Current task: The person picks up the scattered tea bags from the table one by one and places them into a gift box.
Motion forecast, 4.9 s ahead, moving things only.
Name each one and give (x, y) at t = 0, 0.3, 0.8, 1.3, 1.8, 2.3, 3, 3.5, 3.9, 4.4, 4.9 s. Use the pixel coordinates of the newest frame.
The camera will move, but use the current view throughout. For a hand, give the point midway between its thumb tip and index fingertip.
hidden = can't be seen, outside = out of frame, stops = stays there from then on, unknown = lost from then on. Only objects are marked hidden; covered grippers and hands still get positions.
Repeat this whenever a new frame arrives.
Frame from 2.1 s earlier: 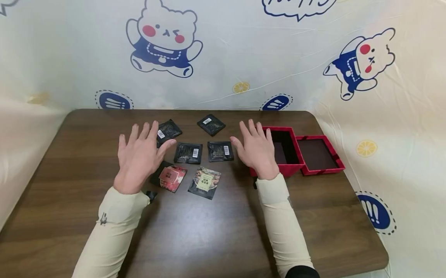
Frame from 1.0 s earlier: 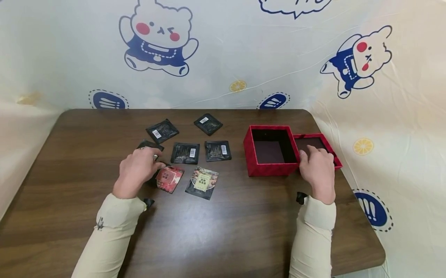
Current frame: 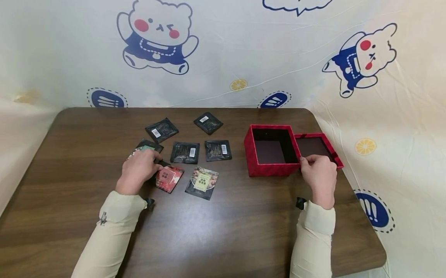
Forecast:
red and black tea bag: (167, 178) (168, 179) (167, 179) (168, 178) (168, 181) (166, 180) (178, 167) (194, 159) (205, 154) (216, 148) (232, 143)
left hand: (155, 164) (155, 166) (156, 168) (155, 167) (152, 169) (150, 168) (157, 159) (171, 152) (181, 147) (191, 141) (208, 136)

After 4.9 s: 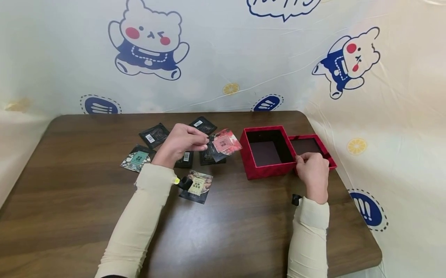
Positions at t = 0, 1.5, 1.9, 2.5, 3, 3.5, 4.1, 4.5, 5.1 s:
red and black tea bag: (224, 145) (259, 144) (264, 145) (264, 148) (261, 151) stops
left hand: (201, 139) (240, 137) (247, 136) (252, 139) (255, 140) (251, 135) (250, 137) (230, 132) (208, 138)

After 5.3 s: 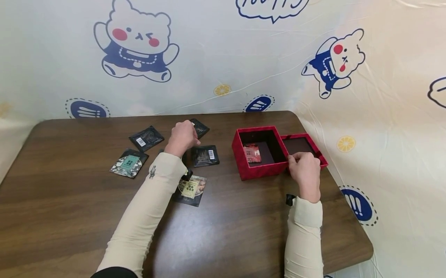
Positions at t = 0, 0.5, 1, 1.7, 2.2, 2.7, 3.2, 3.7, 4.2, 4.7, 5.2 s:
black tea bag with barcode: (206, 156) (206, 156) (206, 156) (208, 156) (211, 146) (217, 139) (231, 136) (242, 137) (251, 139) (254, 142) (254, 146)
left hand: (192, 142) (186, 147) (187, 149) (189, 146) (191, 137) (197, 131) (209, 128) (221, 129) (230, 130) (236, 134) (244, 137)

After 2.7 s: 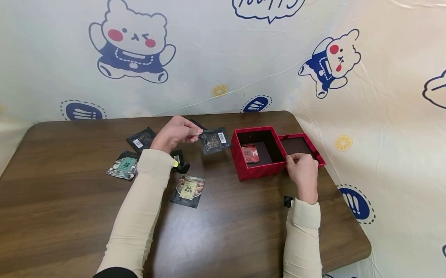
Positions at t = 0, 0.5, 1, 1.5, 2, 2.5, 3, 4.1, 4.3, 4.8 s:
black tea bag with barcode: (215, 140) (228, 136) (240, 137) (249, 139) (252, 142) (252, 147) (250, 154) (253, 156) stops
left hand: (195, 132) (206, 129) (218, 129) (228, 131) (234, 134) (241, 138) (245, 142) (235, 139) (226, 138) (208, 136)

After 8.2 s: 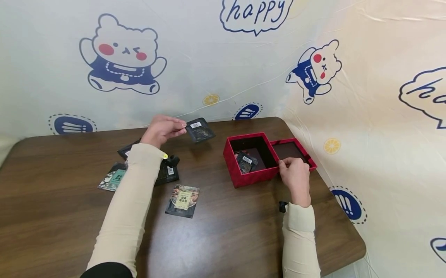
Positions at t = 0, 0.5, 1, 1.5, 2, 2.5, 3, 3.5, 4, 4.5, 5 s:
black tea bag with barcode: (199, 130) (213, 130) (226, 133) (240, 138) (248, 145) (246, 154) (245, 159) (247, 163) stops
left hand: (180, 125) (192, 124) (205, 125) (220, 129) (231, 135) (234, 142) (237, 148) (236, 148) (223, 144) (202, 144) (183, 146)

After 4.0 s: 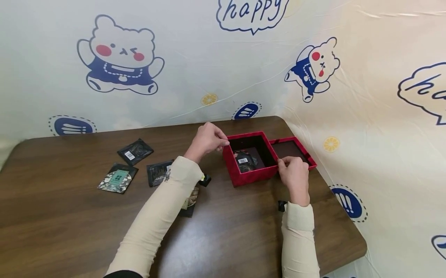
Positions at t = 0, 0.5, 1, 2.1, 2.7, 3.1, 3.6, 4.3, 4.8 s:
black tea bag with barcode: (158, 174) (158, 174) (158, 174) (168, 172) (177, 168) (186, 157) (196, 150) (209, 144) (223, 143)
left hand: (221, 143) (201, 144) (181, 146) (167, 159) (165, 151) (167, 143) (174, 137) (184, 130) (198, 130)

